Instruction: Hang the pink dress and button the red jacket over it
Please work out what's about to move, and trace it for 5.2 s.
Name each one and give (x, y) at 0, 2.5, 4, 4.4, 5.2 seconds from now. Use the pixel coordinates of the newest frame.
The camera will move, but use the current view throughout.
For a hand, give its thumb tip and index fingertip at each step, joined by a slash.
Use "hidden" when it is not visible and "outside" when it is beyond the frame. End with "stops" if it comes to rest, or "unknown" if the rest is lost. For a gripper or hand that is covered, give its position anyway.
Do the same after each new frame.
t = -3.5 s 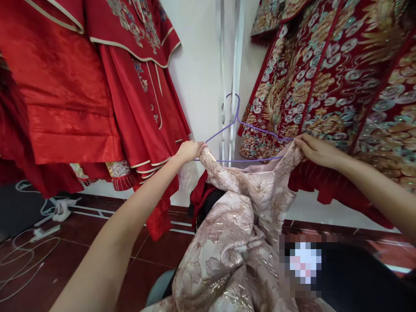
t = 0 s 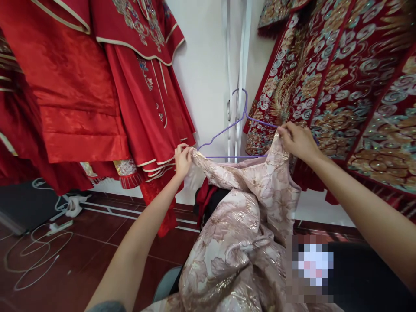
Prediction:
pink brocade dress: (244, 230) (235, 249) stops
red velvet jacket: (202, 192) (203, 180) (258, 151) (248, 149) (257, 179)
purple wire hanger: (244, 137) (241, 120) stops
left hand: (192, 149)/(194, 150) (205, 157)/(203, 157) (205, 151)/(202, 148) (209, 154)/(205, 154) (232, 158)/(230, 153)

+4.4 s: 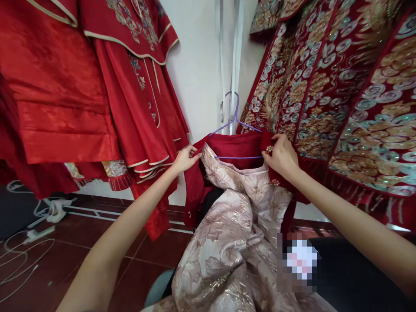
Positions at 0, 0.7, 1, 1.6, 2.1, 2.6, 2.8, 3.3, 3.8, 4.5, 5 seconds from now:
red velvet jacket: (239, 151) (247, 179) (245, 186) (239, 186) (240, 187) (241, 184) (239, 183) (243, 182) (250, 177) (249, 172) (245, 176)
left hand: (202, 155)/(198, 155) (225, 159)/(223, 154) (222, 161)/(222, 155) (224, 162)/(225, 159) (227, 162)/(229, 161) (230, 161)/(231, 160) (230, 161)/(232, 160) (235, 161)/(237, 160) (234, 161)/(234, 160) (246, 164)/(252, 164) (213, 180)/(208, 173)
right hand: (265, 151)/(273, 139) (241, 168)/(241, 162) (225, 166)/(228, 159) (235, 161)/(229, 158) (234, 161)/(229, 157) (232, 158)/(230, 154) (233, 159)/(232, 154) (236, 155)/(238, 149) (230, 183)/(240, 164) (262, 187)/(269, 179) (237, 195)/(238, 183)

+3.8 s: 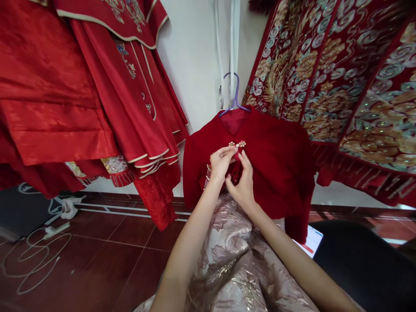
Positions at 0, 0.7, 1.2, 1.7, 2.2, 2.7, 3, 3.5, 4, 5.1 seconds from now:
left hand: (236, 149)/(235, 147) (248, 151)/(254, 150) (214, 170)/(209, 163) (216, 170)/(212, 162) (214, 170)/(211, 162) (216, 167)/(213, 162) (215, 165)/(214, 162) (215, 167)/(213, 165) (225, 192)/(216, 187) (226, 192)/(220, 185)
right hand: (232, 171)/(241, 152) (266, 174)/(274, 165) (239, 184)/(240, 171) (221, 164)/(218, 160) (219, 164)/(213, 161) (217, 164)/(213, 162) (218, 163)/(213, 162) (219, 165)/(217, 163) (238, 183)/(235, 181) (224, 185)/(223, 183)

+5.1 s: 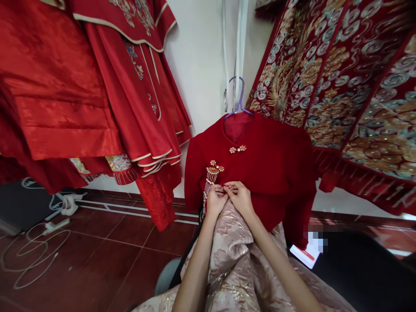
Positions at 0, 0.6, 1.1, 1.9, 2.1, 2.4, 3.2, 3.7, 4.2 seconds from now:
left hand: (227, 194)/(221, 187) (224, 191)/(223, 188) (215, 188)/(217, 184) (223, 192)/(222, 188) (223, 190)/(223, 188) (225, 190)/(223, 188) (222, 182)/(223, 188) (218, 165)/(220, 163) (235, 150)/(238, 150)
right hand: (225, 187)/(224, 185) (228, 187)/(225, 185) (240, 187)/(234, 186) (230, 188)/(228, 185) (229, 189)/(227, 185) (228, 190)/(227, 186) (227, 195)/(227, 190) (233, 192)/(237, 193) (234, 192)/(238, 197)

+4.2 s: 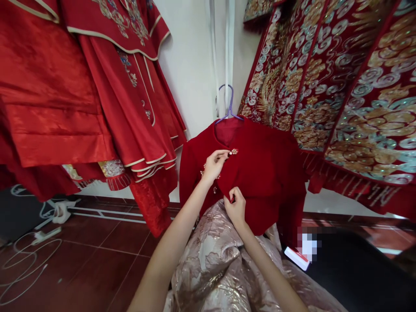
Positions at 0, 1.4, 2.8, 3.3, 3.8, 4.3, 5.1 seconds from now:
pink brocade dress: (228, 246) (228, 246) (234, 228) (234, 229) (237, 228) (236, 230) (235, 233)
red velvet jacket: (242, 172) (243, 180) (195, 191) stops
purple wire hanger: (229, 116) (229, 116) (232, 134) stops
left hand: (227, 155)/(230, 155) (214, 154)/(216, 154) (194, 144)/(194, 145) (189, 148)/(189, 147) (193, 167)/(192, 167) (210, 166)/(208, 162) (207, 169)/(207, 166)
right hand: (227, 196)/(231, 201) (214, 148)/(225, 141) unknown

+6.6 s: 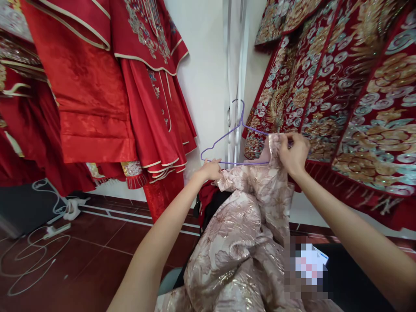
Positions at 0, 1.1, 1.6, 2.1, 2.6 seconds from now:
left hand: (220, 176)/(221, 176) (207, 156)/(210, 159) (189, 157)/(192, 159) (192, 155)/(196, 157) (209, 144)/(210, 148)
right hand: (286, 138)/(283, 140) (273, 145)/(272, 144) (280, 137)/(281, 140) (278, 136)/(280, 141) (273, 144)/(275, 148)

